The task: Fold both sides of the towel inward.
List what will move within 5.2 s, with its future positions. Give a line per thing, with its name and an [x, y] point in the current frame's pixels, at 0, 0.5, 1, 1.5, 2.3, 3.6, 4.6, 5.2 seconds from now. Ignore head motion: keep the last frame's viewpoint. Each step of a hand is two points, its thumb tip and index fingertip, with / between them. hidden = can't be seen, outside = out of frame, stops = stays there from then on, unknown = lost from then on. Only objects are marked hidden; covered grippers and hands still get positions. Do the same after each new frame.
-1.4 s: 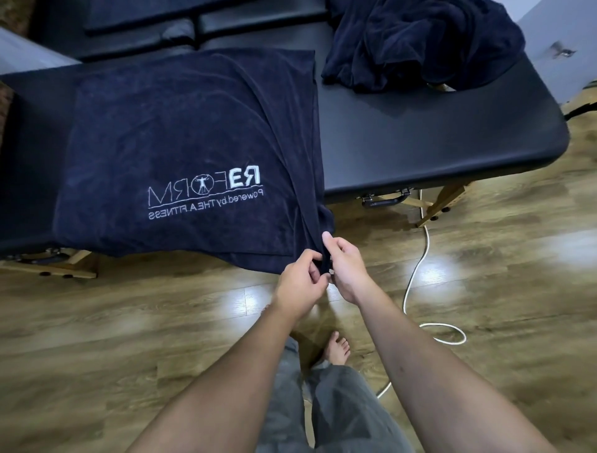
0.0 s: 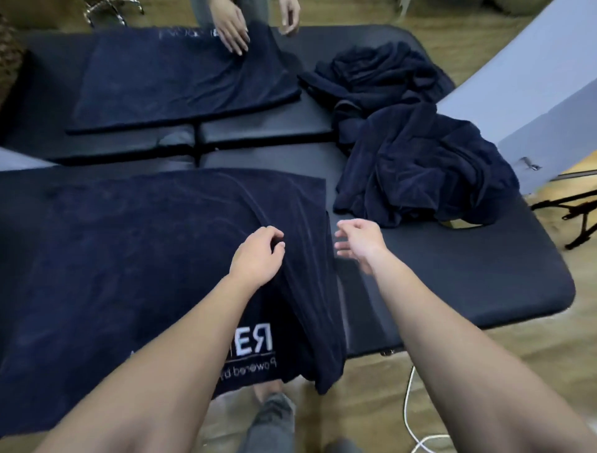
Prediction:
navy towel with white logo: [173, 285] [188, 263] [206, 265] [200, 268] [200, 268] [207, 277] [222, 258] [175, 259]
left hand: [279, 241]/[281, 236] [221, 178]/[210, 174] [203, 179]/[188, 175] [208, 183]/[191, 173] [202, 187]/[184, 177] [52, 212]/[39, 216] [111, 190]/[115, 193] outside/[5, 177]
right hand: [340, 225]/[336, 228] [320, 184]/[326, 190] [323, 145]/[332, 153] [326, 151]/[328, 150] [298, 176]/[306, 171] [131, 227]/[144, 205] [112, 183]/[107, 186] [155, 194]/[161, 194]

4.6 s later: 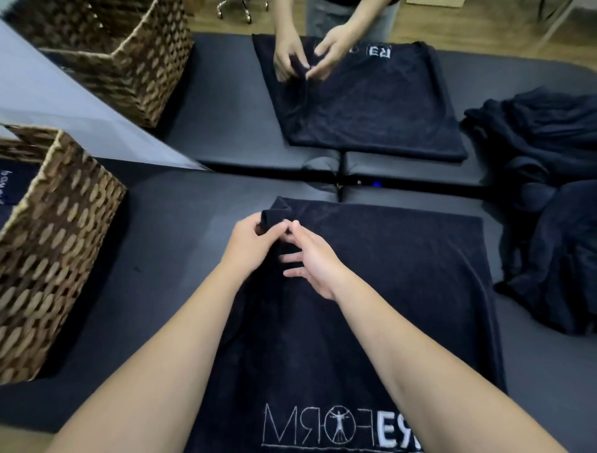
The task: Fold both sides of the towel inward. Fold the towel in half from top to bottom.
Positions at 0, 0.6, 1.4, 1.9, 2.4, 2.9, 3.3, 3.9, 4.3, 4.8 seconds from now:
navy towel with white logo: [364, 318] [334, 320] [330, 322] [340, 309] [331, 292] [332, 303] [332, 303] [322, 315] [325, 325] [331, 353]
left hand: [283, 226]/[282, 228] [198, 185]/[204, 202] [201, 346]/[194, 334] [181, 300]/[164, 295] [198, 203]/[195, 212] [199, 212]/[187, 203] [158, 375]/[141, 362] [148, 435]/[139, 438] [147, 451]/outside outside
right hand: [292, 223]/[280, 221] [326, 242]/[327, 239] [360, 347]/[360, 341] [301, 341]/[306, 326] [223, 210]/[221, 205] [249, 229]/[252, 208] [389, 382]/[397, 359] outside outside outside

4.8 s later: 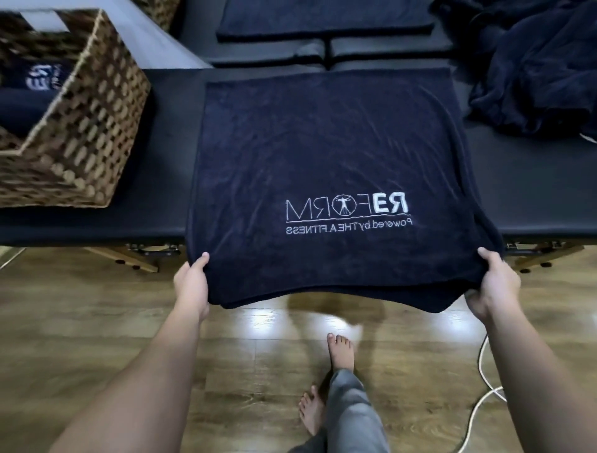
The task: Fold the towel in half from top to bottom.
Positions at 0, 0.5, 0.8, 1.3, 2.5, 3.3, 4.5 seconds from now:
navy towel with white logo: [334, 182] [334, 168] [336, 152] [333, 142] [313, 166] [352, 168] [351, 171]
left hand: [210, 255]/[210, 255] [182, 181]/[182, 172] [157, 141]/[154, 131] [183, 77]/[190, 76] [339, 78]/[333, 65] [427, 56]/[421, 56] [445, 58]/[446, 58]
right hand: [476, 248]/[478, 246] [503, 182]/[508, 171] [539, 133]/[542, 133] [483, 55]/[482, 60] [426, 66]/[432, 71] [438, 59]/[439, 67] [454, 76]/[462, 66]

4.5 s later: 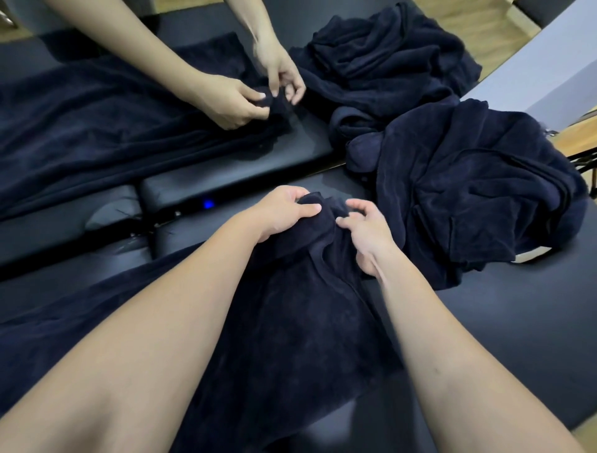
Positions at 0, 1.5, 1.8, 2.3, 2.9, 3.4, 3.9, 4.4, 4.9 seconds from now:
navy towel with white logo: [247, 346] [149, 375] [108, 401] [115, 406] [134, 395] [136, 388] [144, 388] [103, 403] [153, 396]
left hand: [317, 206]/[318, 209] outside outside outside [64, 331]/[62, 304] [55, 296]/[37, 296] [122, 377]/[106, 344] [264, 387]/[246, 342] [334, 449]/[320, 380]
right hand: [337, 221]/[343, 204] outside outside outside [95, 316]/[130, 292] [119, 264]/[137, 265] [194, 313]/[212, 274] [331, 320]/[359, 298] [381, 346]/[408, 352]

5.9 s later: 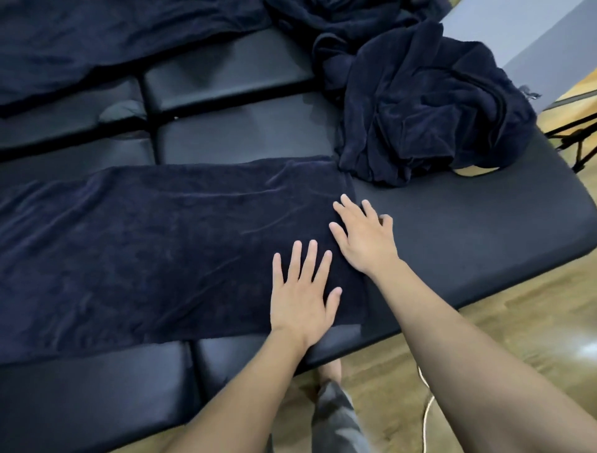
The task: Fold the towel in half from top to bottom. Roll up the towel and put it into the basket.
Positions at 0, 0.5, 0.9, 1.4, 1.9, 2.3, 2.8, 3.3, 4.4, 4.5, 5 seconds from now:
navy towel with white logo: [173, 254] [175, 258] [186, 271] [185, 290] [208, 277] [211, 279] [212, 278] [224, 274] [212, 277] stops
left hand: [336, 288]/[320, 253] [349, 301]/[325, 259] [326, 346]/[315, 297] [337, 375]/[319, 331] [337, 360]/[316, 340] [332, 348]/[314, 333] [349, 364]/[311, 355] [324, 377]/[299, 381] [289, 381]/[310, 383] [288, 378]/[311, 390] [347, 318]/[318, 330]
right hand: [334, 224]/[338, 204] [297, 201]/[296, 183] [293, 239]/[291, 214] [299, 287]/[288, 256] [353, 293]/[326, 276] [362, 248]/[338, 250] [367, 238]/[340, 240] [366, 236]/[351, 238] [311, 224]/[322, 218] [312, 225]/[319, 214] [324, 235]/[339, 229]

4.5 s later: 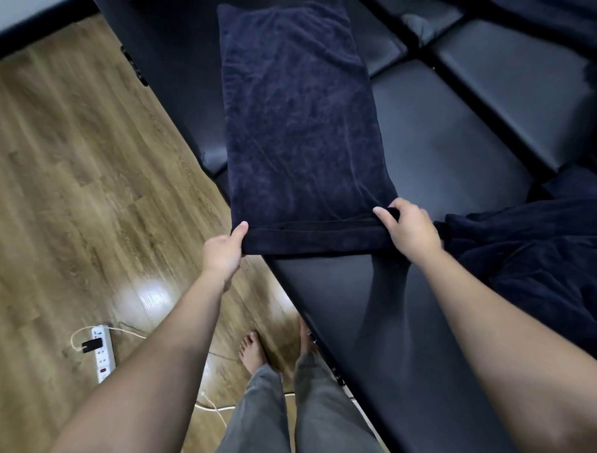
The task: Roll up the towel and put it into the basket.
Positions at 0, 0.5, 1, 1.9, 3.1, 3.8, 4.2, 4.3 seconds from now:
left hand: [246, 223]/[242, 245] [303, 258]/[287, 238] [283, 236]/[291, 227] [288, 208]/[274, 215] [305, 218]/[280, 208] [273, 191]/[261, 211] [291, 207]/[271, 200] [296, 214]/[270, 199]
right hand: [377, 209]/[391, 216] [370, 215]/[382, 233] [353, 228]/[355, 225] [346, 207]/[361, 208] [339, 182]/[356, 204] [333, 188]/[348, 196] stops

